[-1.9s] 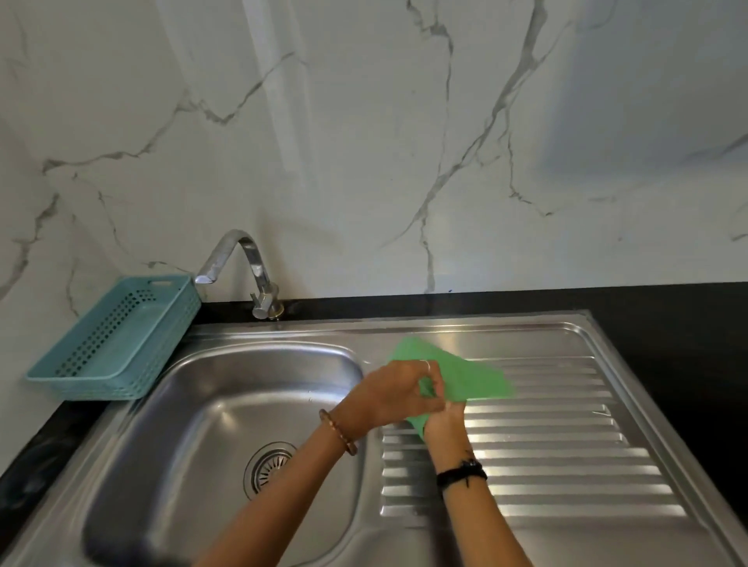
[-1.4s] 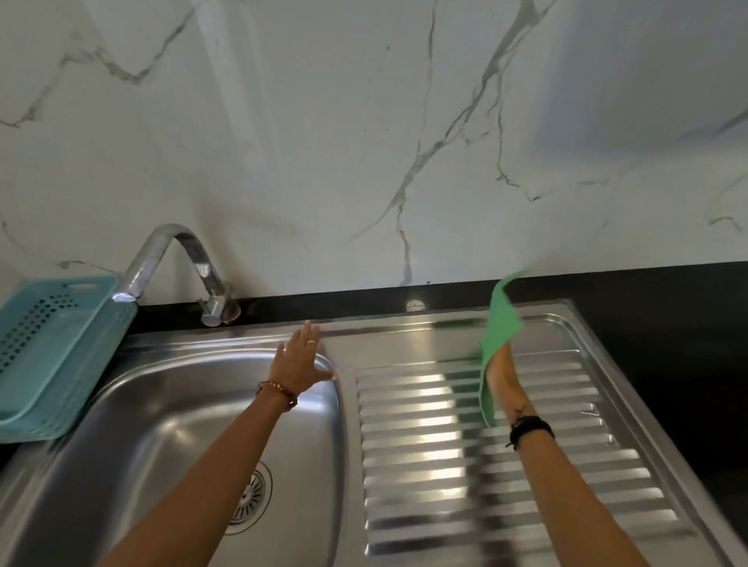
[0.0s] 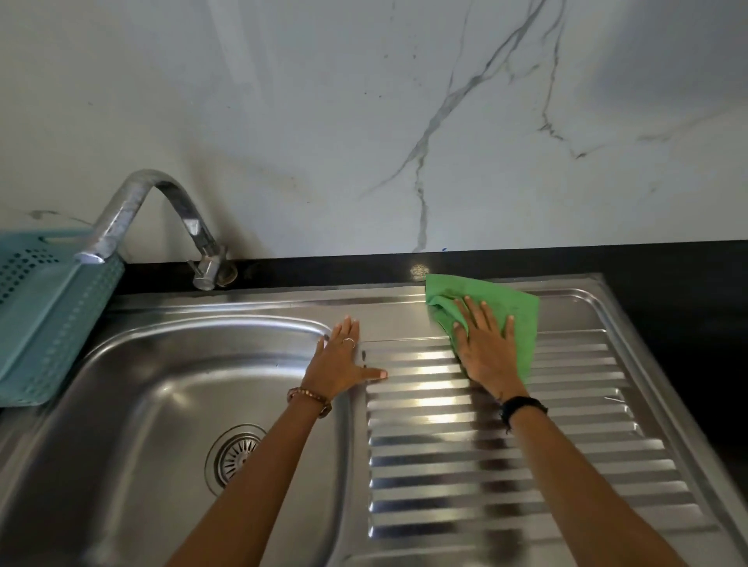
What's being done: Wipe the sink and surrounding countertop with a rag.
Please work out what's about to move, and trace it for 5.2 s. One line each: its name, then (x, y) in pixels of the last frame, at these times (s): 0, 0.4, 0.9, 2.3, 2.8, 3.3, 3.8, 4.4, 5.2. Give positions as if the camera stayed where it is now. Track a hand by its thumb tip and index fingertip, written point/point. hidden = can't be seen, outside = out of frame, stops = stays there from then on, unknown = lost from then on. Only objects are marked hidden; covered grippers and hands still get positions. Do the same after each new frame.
green rag: (484, 313) (402, 324) (533, 330) (605, 327) (614, 342) (597, 323) (494, 346) (543, 352) (390, 367)
left hand: (383, 367)/(354, 314) (383, 362)/(361, 317) (388, 366)/(356, 311) (559, 399)/(526, 339) (544, 397)/(515, 343) (460, 419)/(395, 369) (460, 414)/(393, 368) (430, 437)/(354, 392) (422, 443)/(342, 400)
right hand: (458, 323)/(461, 296) (370, 346)/(370, 313) (496, 337)/(502, 309) (571, 332)/(579, 304) (579, 347)/(590, 317) (555, 316)/(575, 296) (471, 362)/(468, 326) (516, 357)/(513, 336) (375, 402)/(359, 365)

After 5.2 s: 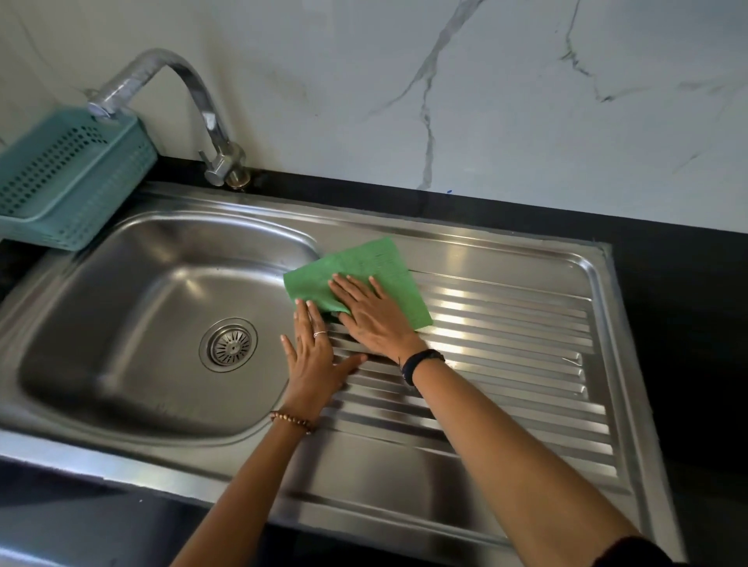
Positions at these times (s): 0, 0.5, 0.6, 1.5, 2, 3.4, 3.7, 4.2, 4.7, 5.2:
green rag: (360, 284) (546, 322) (563, 323) (428, 307) (350, 298) (581, 350) (526, 349) (330, 310) (489, 352) (579, 398)
left hand: (369, 352)/(305, 298) (476, 386)/(439, 312) (476, 386)/(439, 315) (372, 374)/(328, 318) (365, 373)/(315, 323) (422, 416)/(399, 349) (385, 410)/(337, 342) (382, 409)/(329, 345) (450, 435)/(433, 373) (462, 444)/(442, 373)
right hand: (337, 310)/(332, 277) (519, 332)/(524, 299) (547, 336)/(557, 303) (392, 315)/(412, 286) (330, 315)/(326, 289) (558, 354)/(576, 329) (492, 360)/(514, 326) (310, 334)/(307, 304) (476, 372)/(472, 335) (551, 414)/(570, 378)

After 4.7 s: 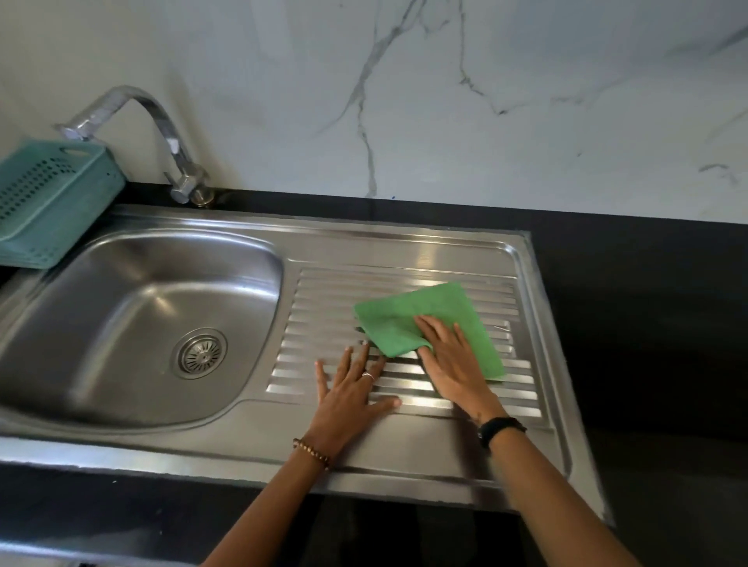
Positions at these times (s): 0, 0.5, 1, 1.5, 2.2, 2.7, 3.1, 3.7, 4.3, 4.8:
green rag: (430, 325) (506, 354) (415, 335) (294, 329) (496, 344) (410, 350) (306, 333) (502, 360) (330, 352) (416, 365)
left hand: (399, 396)/(384, 347) (410, 402)/(390, 346) (325, 394)/(271, 347) (318, 395)/(266, 355) (403, 413)/(381, 351) (317, 394)/(265, 351) (306, 396)/(259, 363) (415, 422)/(409, 372) (295, 423)/(255, 373) (356, 440)/(348, 379)
right hand: (420, 343)/(416, 313) (484, 370)/(499, 340) (384, 350)/(402, 323) (270, 353)/(266, 326) (495, 365)/(498, 332) (391, 369)/(397, 337) (278, 361)/(273, 330) (499, 382)/(500, 347) (311, 373)/(310, 341) (408, 389)/(402, 354)

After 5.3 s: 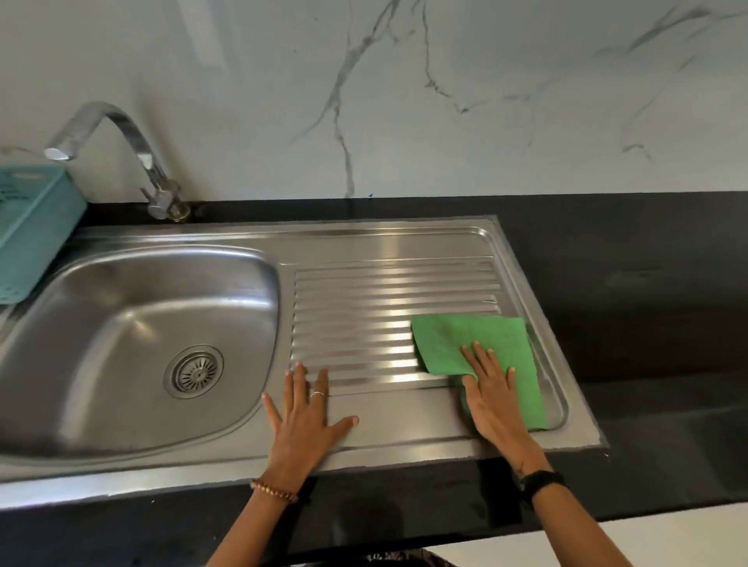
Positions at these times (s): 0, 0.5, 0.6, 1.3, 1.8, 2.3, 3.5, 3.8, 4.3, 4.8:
green rag: (482, 354) (318, 360) (321, 370) (507, 375) (301, 378) (381, 409) (431, 423) (349, 428) (157, 462) (152, 463)
left hand: (354, 412)/(319, 358) (311, 425)/(270, 389) (313, 428)/(278, 389) (376, 433)/(348, 374) (266, 461)/(211, 398) (344, 457)/(294, 390) (236, 473)/(211, 434) (176, 484)/(159, 447) (65, 475)/(63, 437) (27, 474)/(51, 446)
right hand: (470, 371)/(467, 341) (303, 388)/(291, 359) (317, 401)/(300, 372) (491, 399)/(501, 362) (280, 415)/(274, 374) (386, 444)/(363, 414) (411, 467)/(385, 423) (324, 468)/(301, 432) (111, 487)/(97, 453) (125, 490)/(104, 462)

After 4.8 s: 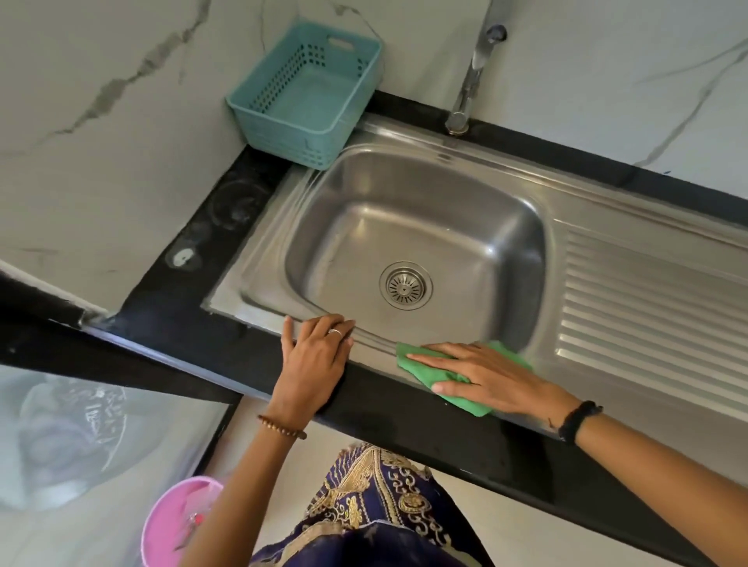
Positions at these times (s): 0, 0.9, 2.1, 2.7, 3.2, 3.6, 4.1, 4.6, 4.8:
green rag: (458, 373) (386, 343) (317, 218) (358, 285) (396, 345) (338, 314) (419, 351) (513, 301) (511, 272)
left hand: (349, 332)/(354, 314) (255, 265)/(260, 237) (310, 202)/(307, 199) (314, 222)/(312, 194) (318, 309)/(328, 257) (320, 317)/(310, 239) (427, 360)/(411, 289) (492, 370)/(460, 346) (522, 366)/(487, 363)
right hand: (432, 384)/(409, 351) (350, 351)/(334, 319) (314, 201)/(323, 196) unknown

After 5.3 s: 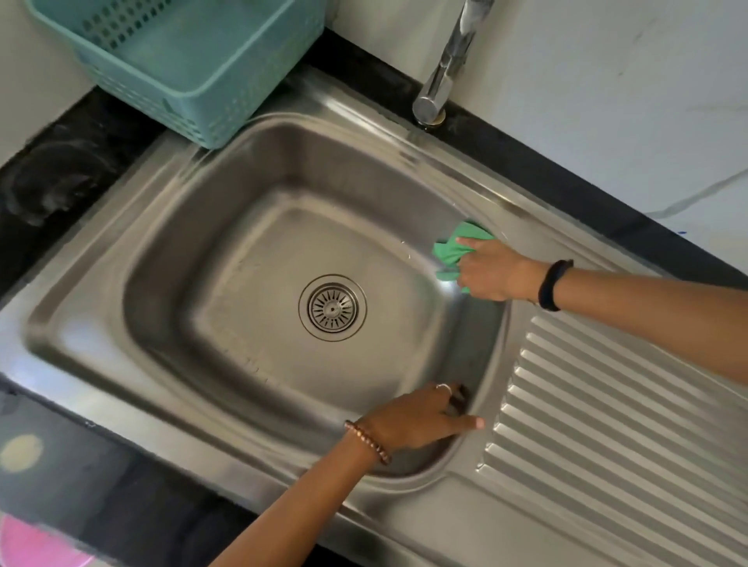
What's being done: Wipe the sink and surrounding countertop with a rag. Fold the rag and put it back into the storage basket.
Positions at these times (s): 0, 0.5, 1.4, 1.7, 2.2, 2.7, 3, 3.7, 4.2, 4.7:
green rag: (462, 251) (430, 219) (272, 190) (280, 226) (349, 329) (317, 337) (310, 315) (313, 288) (271, 281) (267, 302)
left hand: (487, 420)/(468, 395) (484, 368)/(484, 346) (256, 296)/(254, 270) (250, 307)/(260, 291) (223, 238)/(335, 283) (292, 247)/(315, 255) (250, 259)/(289, 216) (237, 179)/(287, 186) (182, 181)/(230, 168) (159, 198)/(206, 169)
right hand: (477, 280)/(474, 280) (462, 244)/(463, 241) (301, 202)/(297, 214) (297, 241)/(251, 210) (404, 298)/(355, 289) (446, 326)/(381, 308) (381, 340)/(395, 279) (431, 284)/(400, 274) (406, 285)/(374, 282) (400, 302)/(376, 298)

